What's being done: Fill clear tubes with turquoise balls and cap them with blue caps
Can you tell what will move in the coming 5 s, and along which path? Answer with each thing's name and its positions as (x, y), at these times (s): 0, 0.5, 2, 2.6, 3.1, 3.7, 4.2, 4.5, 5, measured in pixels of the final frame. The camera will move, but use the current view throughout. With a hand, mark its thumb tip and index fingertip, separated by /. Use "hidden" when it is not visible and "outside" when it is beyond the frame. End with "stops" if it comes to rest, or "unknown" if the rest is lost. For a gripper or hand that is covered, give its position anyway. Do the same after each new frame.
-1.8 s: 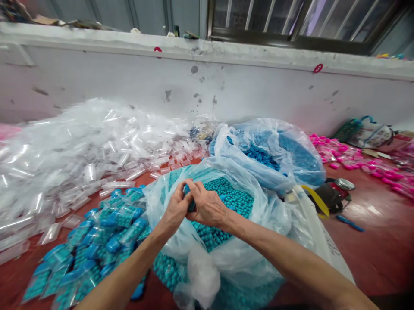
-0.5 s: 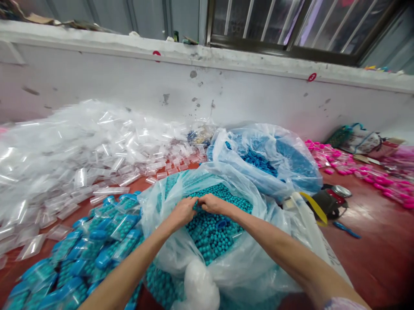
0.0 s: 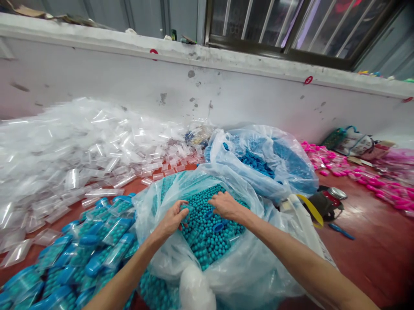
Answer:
clear plastic tube: (183, 213) (190, 220) (195, 223) hidden hidden hidden hidden hidden hidden
clear plastic tube: hidden hidden hidden hidden (189, 226) (195, 216) (194, 221) (195, 224) (195, 232)
blue cap: hidden hidden hidden hidden hidden hidden (207, 207) (198, 212) (197, 220)
left hand: (190, 208)/(190, 205) (198, 212)/(196, 206) (199, 210)/(198, 205) (120, 219)/(117, 207) (189, 233)/(193, 225) (197, 209)/(197, 208) (201, 213)/(199, 210) (203, 216)/(200, 207) (202, 215)/(198, 212)
right hand: (215, 211)/(214, 210) (203, 211)/(197, 209) (191, 233)/(192, 204) (204, 233)/(197, 228) (196, 222)/(190, 225) (214, 213)/(209, 211) (211, 213)/(207, 209) (205, 211)/(199, 213) (205, 220)/(198, 219)

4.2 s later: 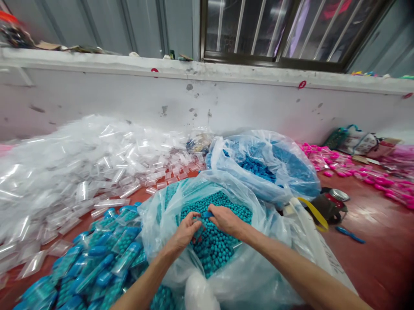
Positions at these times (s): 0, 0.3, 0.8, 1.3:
clear plastic tube: (197, 228) (198, 231) (198, 239) (199, 222)
blue cap: (209, 214) (200, 219) (199, 226) (201, 209)
left hand: (203, 220)/(201, 217) (205, 223)/(202, 214) (203, 222)/(200, 219) (204, 210)/(201, 201)
right hand: (213, 219)/(209, 216) (207, 218)/(201, 220) (207, 227)/(200, 226) (197, 225)/(193, 207)

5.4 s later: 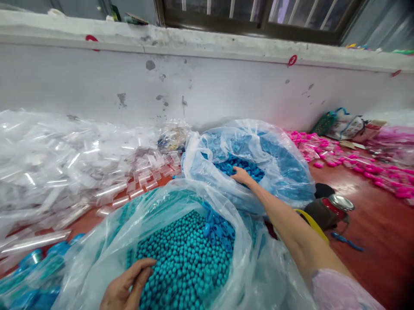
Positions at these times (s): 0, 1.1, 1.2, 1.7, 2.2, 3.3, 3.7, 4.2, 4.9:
clear plastic tube: hidden (159, 292) (161, 287) (148, 286) (147, 286) (142, 292) (139, 295) (139, 298) (137, 309)
blue cap: hidden hidden hidden hidden hidden (158, 265) (153, 267) (145, 283) (141, 286)
left hand: (153, 273)/(155, 266) (158, 305)/(170, 285) (159, 301)/(170, 284) (151, 285)/(156, 281) (145, 281)/(152, 273) (148, 290)/(154, 268) (145, 293)/(153, 269) (141, 295)/(153, 265) (139, 293)/(149, 269)
right hand: (232, 176)/(231, 173) (174, 294)/(177, 289) (172, 291)/(176, 284) (163, 286)/(155, 282) (189, 230)/(195, 228) (159, 275)/(153, 264) (159, 271)/(149, 264) (156, 281)/(154, 283) (149, 293)/(147, 282)

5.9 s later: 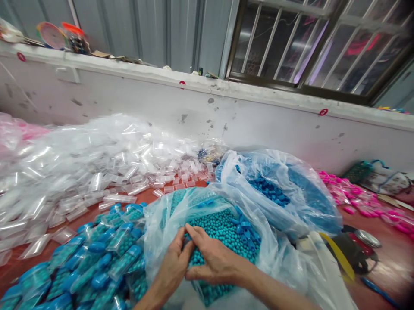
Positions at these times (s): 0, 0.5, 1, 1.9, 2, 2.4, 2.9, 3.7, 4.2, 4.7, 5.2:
clear plastic tube: hidden hidden (202, 265) (198, 248) (197, 247) (197, 245) (198, 249) (197, 245) (198, 252) hidden hidden
blue cap: hidden hidden hidden (206, 235) (205, 234) (203, 233) (201, 236) (199, 233) (195, 237) hidden hidden
left hand: (194, 238)/(195, 229) (138, 236)/(142, 226) (203, 272)/(208, 265) (205, 243)/(200, 241) (204, 241)/(199, 240) (203, 238)/(201, 232) (204, 239)/(201, 227) (203, 237)/(202, 227) (203, 239)/(203, 232) (126, 233)/(123, 216) (219, 251)/(227, 250)
right hand: (191, 271)/(185, 226) (208, 204)/(207, 207) (221, 238)/(216, 238) (210, 241)/(210, 242) (210, 241)/(207, 241) (210, 235)/(206, 238) (208, 239)/(204, 249) (197, 258)/(197, 218) (190, 268)/(193, 222) (210, 267)/(209, 269) (244, 265)/(234, 257)

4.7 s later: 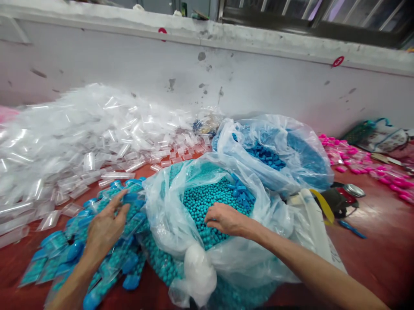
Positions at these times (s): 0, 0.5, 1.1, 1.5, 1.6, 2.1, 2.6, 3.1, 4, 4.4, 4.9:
clear plastic tube: hidden hidden (226, 212) (215, 207) (215, 208) (210, 209) (208, 203) (204, 202) (205, 211) (205, 206) (209, 206)
blue cap: hidden hidden hidden hidden hidden (234, 192) (215, 201) (217, 200) (207, 201) (207, 194) (208, 195)
left hand: (125, 205)/(119, 191) (215, 212)/(223, 211) (230, 216)/(230, 214) (222, 202)/(217, 207) (221, 205)/(216, 209) (216, 202)/(213, 205) (212, 196)/(211, 198) (210, 195)/(208, 198) (211, 200)/(208, 198) (214, 198)/(210, 189) (216, 197)/(212, 189)
right hand: (208, 225)/(207, 226) (239, 220)/(230, 215) (236, 211)/(231, 207) (221, 208)/(216, 198) (220, 215)/(214, 203) (240, 189)/(238, 192) (216, 203)/(212, 197) (215, 205)/(211, 199) (215, 205)/(211, 209) (211, 196)/(205, 187) (203, 220)/(207, 187)

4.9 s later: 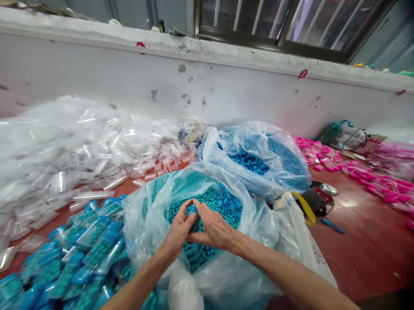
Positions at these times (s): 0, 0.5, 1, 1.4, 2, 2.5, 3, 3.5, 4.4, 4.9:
clear plastic tube: (193, 221) (194, 229) (192, 230) (191, 233) hidden hidden hidden hidden hidden hidden
blue cap: (192, 209) (192, 216) (189, 218) (187, 220) hidden hidden hidden hidden hidden hidden
clear plastic tube: hidden hidden hidden hidden hidden (218, 222) (212, 212) (194, 224) stops
blue cap: hidden hidden hidden hidden hidden hidden hidden (219, 189) (199, 212) (198, 214)
left hand: (200, 212)/(197, 202) (200, 216)/(198, 212) (197, 219)/(195, 209) (196, 218)/(194, 215) (127, 217)/(129, 204) (216, 226)/(221, 220) (215, 215)/(215, 214) (201, 213)/(198, 215) (201, 215)/(200, 209) (198, 216)/(197, 208)
right hand: (187, 238)/(191, 201) (188, 242)/(191, 209) (186, 247)/(187, 206) (187, 247)/(184, 211) (226, 231)/(220, 228) (229, 228)/(226, 225) (216, 216)/(217, 219) (217, 198)/(218, 199) (207, 214)/(200, 210) (207, 215)/(202, 218)

